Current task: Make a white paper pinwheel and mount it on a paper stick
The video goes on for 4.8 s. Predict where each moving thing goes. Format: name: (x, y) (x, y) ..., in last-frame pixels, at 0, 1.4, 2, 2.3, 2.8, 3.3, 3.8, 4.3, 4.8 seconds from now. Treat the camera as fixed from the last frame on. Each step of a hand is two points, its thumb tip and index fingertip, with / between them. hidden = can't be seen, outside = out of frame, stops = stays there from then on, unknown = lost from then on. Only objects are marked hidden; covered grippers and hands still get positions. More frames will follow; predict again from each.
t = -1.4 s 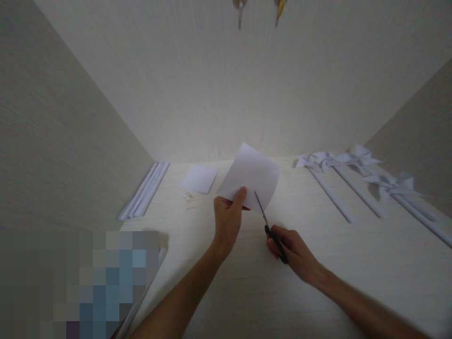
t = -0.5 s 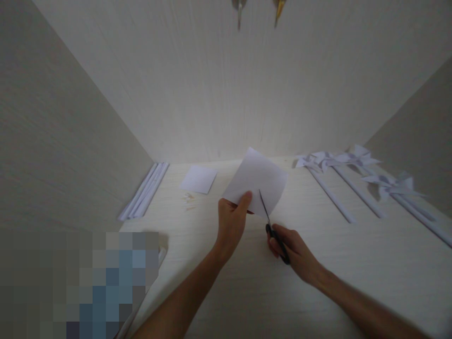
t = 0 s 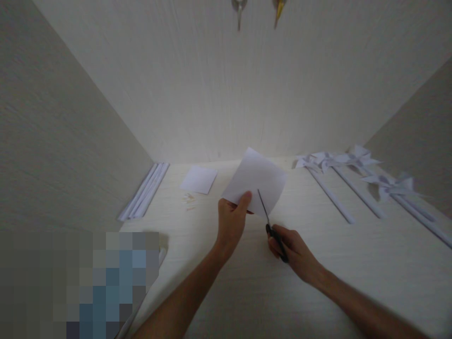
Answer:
white paper square: (255, 182) (243, 197) (223, 162) (231, 165) (239, 168) (241, 168) stops
left hand: (251, 192)/(253, 197) (231, 202)/(230, 201) (237, 178)/(234, 181) (246, 183)/(243, 183) (251, 186)/(249, 187) (252, 187)/(251, 188) (253, 189)/(252, 191) (254, 190)/(254, 194) (253, 190)/(253, 195)
right hand: (268, 236)/(276, 250) (265, 245)/(274, 253) stops

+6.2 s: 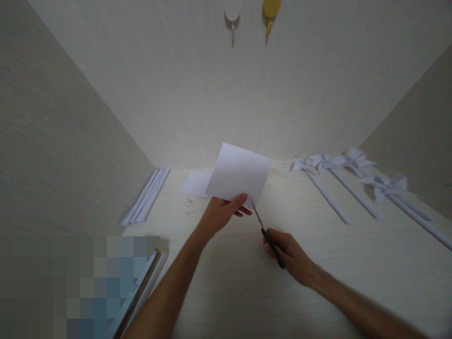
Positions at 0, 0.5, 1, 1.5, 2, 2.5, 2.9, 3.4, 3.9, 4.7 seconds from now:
white paper square: (239, 174) (240, 173) (240, 173) (241, 173) (246, 176) (252, 181) (251, 180) (250, 180) (255, 185) (251, 187)
left hand: (249, 194)/(250, 200) (249, 194)/(250, 199) (249, 194)/(249, 197) (238, 186)/(234, 186) (241, 189)/(237, 192) (248, 193)/(244, 198) (246, 193)/(242, 197) (247, 194)/(243, 199) (249, 197)/(246, 201) (244, 196)/(240, 194)

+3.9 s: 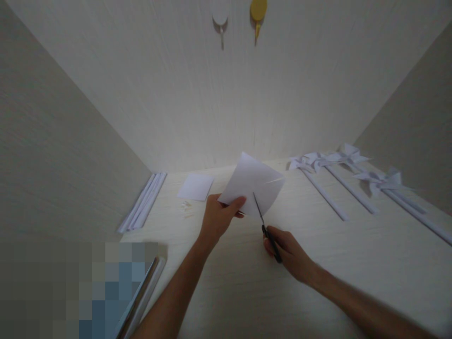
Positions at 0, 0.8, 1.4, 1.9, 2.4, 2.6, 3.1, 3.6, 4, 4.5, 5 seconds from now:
white paper square: (252, 186) (249, 187) (233, 202) (232, 205) (216, 176) (214, 172) (227, 174) (234, 175) (235, 175) stops
black-handled scissors: (266, 230) (266, 230) (260, 239) (260, 239) (263, 238) (264, 236) stops
left hand: (246, 198)/(244, 202) (242, 198)/(238, 196) (228, 205)/(226, 208) (227, 207)/(227, 208) (215, 185)/(212, 192) (219, 185)/(216, 183) (234, 188)/(230, 186) (239, 190)/(236, 188) (241, 190)/(237, 189) (244, 193)/(240, 191) (244, 194)/(240, 191)
right hand: (262, 239)/(271, 250) (262, 238)/(271, 249) (258, 250)/(269, 258) (259, 251)/(269, 259) (261, 247)/(273, 259) (261, 247)/(273, 258) (262, 245)/(270, 256) stops

